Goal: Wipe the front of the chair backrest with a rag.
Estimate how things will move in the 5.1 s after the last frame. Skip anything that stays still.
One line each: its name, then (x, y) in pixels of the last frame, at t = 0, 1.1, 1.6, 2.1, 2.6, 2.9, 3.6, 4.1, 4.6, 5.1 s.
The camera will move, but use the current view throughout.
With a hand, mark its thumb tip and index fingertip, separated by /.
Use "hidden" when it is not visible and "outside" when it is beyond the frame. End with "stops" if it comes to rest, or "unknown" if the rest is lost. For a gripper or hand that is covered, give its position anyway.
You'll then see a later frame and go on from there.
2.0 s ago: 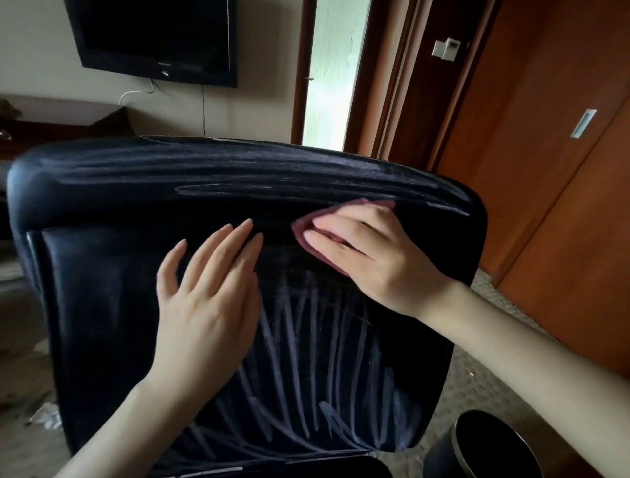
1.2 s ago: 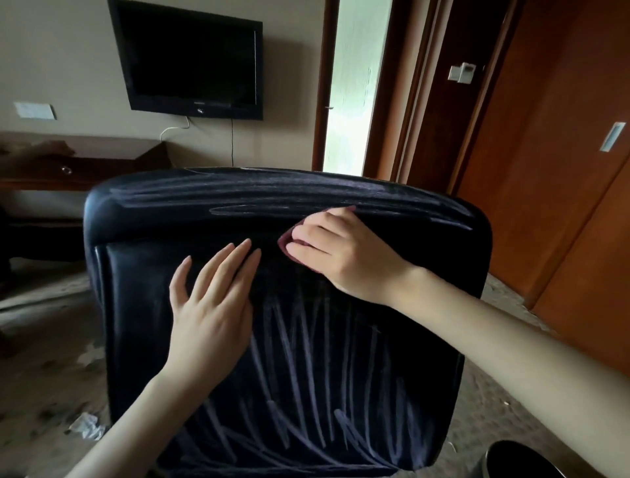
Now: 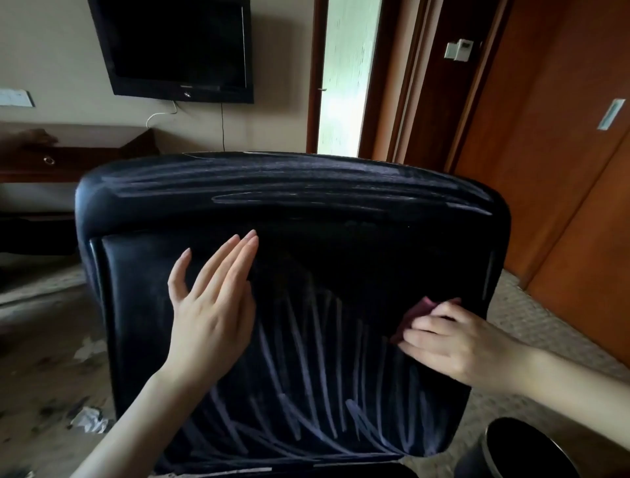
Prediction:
dark red rag: (417, 318) (374, 319) (283, 243) (317, 269) (315, 286) (322, 303) (313, 317) (136, 248) (278, 326) (188, 296)
left hand: (242, 280)/(251, 237) (190, 303)/(203, 276) (178, 305)/(194, 283) (185, 309)/(203, 286) (159, 307)/(177, 285) (170, 313)/(187, 293) (119, 311)/(138, 290) (76, 314)/(99, 293) (118, 321)/(139, 298) (101, 327)/(121, 306)
right hand: (413, 334)/(403, 337) (384, 314)/(374, 314) (275, 256)/(269, 261) (313, 295)/(312, 299) (304, 309)/(301, 310) (313, 321)/(313, 325) (310, 345)/(322, 357) (146, 239)/(151, 255) (268, 364)/(281, 372) (171, 324)/(175, 326)

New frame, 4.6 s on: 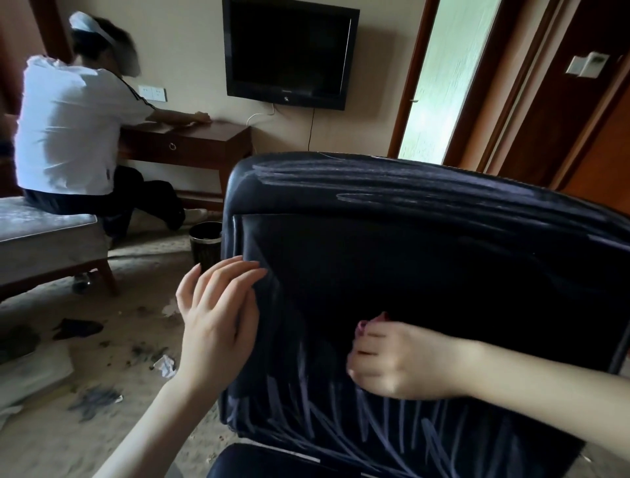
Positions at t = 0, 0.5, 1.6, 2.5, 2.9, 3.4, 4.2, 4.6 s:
dark red rag: (370, 325) (297, 279) hidden (471, 362) (497, 380) (444, 348) (584, 264) (564, 255)
left hand: (249, 287)/(264, 272) (234, 290)/(248, 276) (203, 307)/(219, 292) (326, 347)/(342, 336) (351, 352)/(367, 344) (319, 335)/(332, 327) (405, 363)/(426, 359) (415, 366)/(438, 363)
right hand: (358, 359)/(365, 370) (283, 300)/(282, 302) (240, 296)/(242, 309) (454, 386)/(451, 399) (459, 409)/(464, 426) (417, 368)/(419, 381) (591, 267)/(577, 242) (557, 230)/(561, 227)

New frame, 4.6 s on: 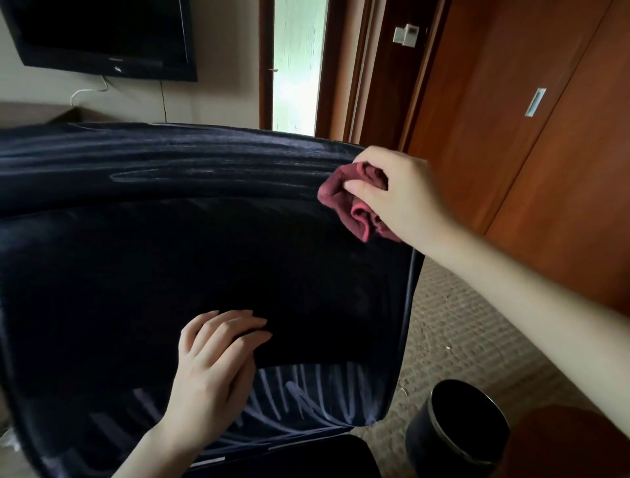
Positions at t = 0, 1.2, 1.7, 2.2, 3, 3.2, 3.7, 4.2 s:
dark red rag: (356, 200) (210, 201) (392, 216) (370, 272) (361, 410) (357, 425) (350, 328) (338, 425)
left hand: (248, 342)/(269, 331) (242, 318)/(262, 304) (299, 300)/(316, 283) (297, 301)/(310, 290) (312, 419)/(330, 405) (311, 423)/(329, 410) (292, 422)/(313, 398) (274, 412)/(292, 380)
right hand: (346, 179)/(350, 175) (236, 208)/(232, 209) (412, 232)/(399, 213) (396, 273)/(373, 264) (374, 407)/(364, 405) (368, 422)/(359, 417) (367, 329)/(347, 321) (351, 425)/(339, 420)

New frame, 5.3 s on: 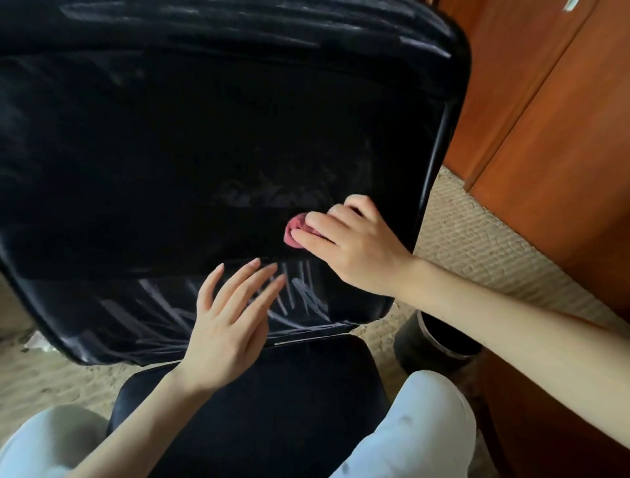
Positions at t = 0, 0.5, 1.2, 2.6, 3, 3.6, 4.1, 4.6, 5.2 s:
dark red rag: (300, 231) (313, 326) (304, 331) (261, 301) (204, 271) (274, 312) (137, 256) (233, 322) (212, 295)
left hand: (257, 302)/(279, 271) (200, 291)/(202, 250) (197, 292)/(201, 252) (121, 286)/(123, 240) (110, 289)/(115, 246) (83, 295)/(88, 252) (66, 310)/(73, 264) (64, 312)/(72, 265) (46, 318)/(45, 267)
right hand: (324, 226)/(306, 226) (335, 321)/(321, 319) (320, 325)/(310, 324) (280, 302)/(274, 302) (226, 273)/(219, 281) (296, 329)/(293, 335) (150, 251)/(142, 259) (236, 329)/(239, 335) (220, 317)/(217, 319)

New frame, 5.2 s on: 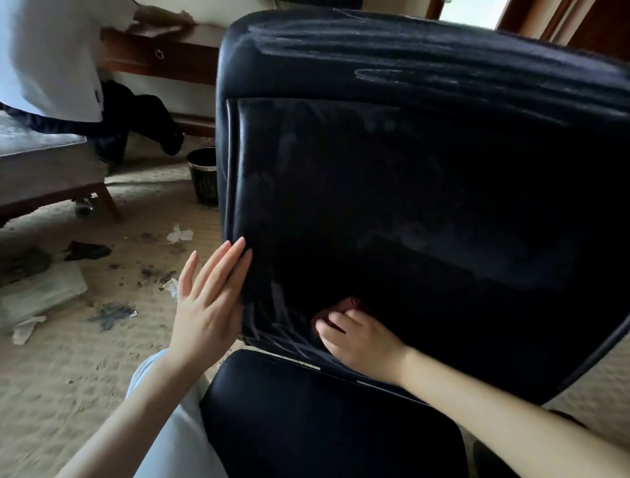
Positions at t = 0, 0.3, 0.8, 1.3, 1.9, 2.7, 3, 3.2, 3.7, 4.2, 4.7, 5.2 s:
dark red rag: (335, 313) (321, 325) (306, 300) (262, 293) (253, 298) (250, 363) (237, 374) (251, 376) (265, 375) (255, 411) (268, 408) (243, 354)
left hand: (232, 287)/(246, 248) (225, 292)/(236, 250) (214, 298)/(228, 260) (212, 302)/(229, 261) (180, 301)/(198, 272) (231, 357)/(238, 329) (236, 361)/(247, 349) (217, 365)/(232, 363) (248, 368)/(242, 368) (249, 373)/(244, 370) (269, 380)/(274, 374) (245, 363)/(245, 353)
right hand: (338, 338)/(331, 337) (328, 330)/(321, 334) (294, 311)/(290, 315) (276, 303)/(268, 302) (227, 318)/(226, 317) (241, 338)/(265, 340) (245, 361)/(246, 356) (268, 353)/(264, 354) (279, 354)/(275, 352) (270, 380)/(265, 376) (268, 380)/(263, 374) (249, 368)/(253, 363)

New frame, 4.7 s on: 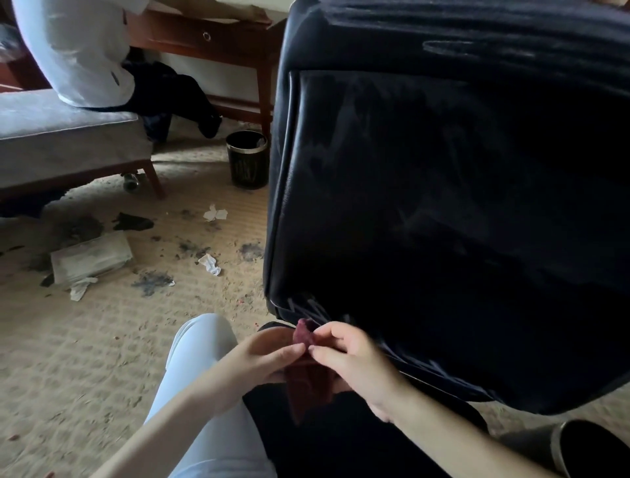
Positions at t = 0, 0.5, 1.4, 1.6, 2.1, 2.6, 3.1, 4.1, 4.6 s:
dark red rag: (307, 370) (283, 321) (331, 308) (336, 316) (310, 300) (320, 315) (319, 297) (321, 317) (403, 365)
left hand: (312, 343)/(313, 341) (284, 329)/(284, 321) (339, 307)/(335, 306) (342, 315)/(337, 321) (316, 304)/(316, 304) (333, 327)/(337, 320) (333, 300)/(331, 310) (336, 324)/(331, 318) (409, 369)/(412, 359)
right hand: (307, 345)/(303, 339) (288, 334)/(293, 329) (354, 217)/(331, 202) (352, 218)/(330, 202) (352, 220)/(330, 199) (353, 219)/(330, 198) (365, 235)/(352, 204) (431, 234)/(407, 210) (431, 234)/(408, 208)

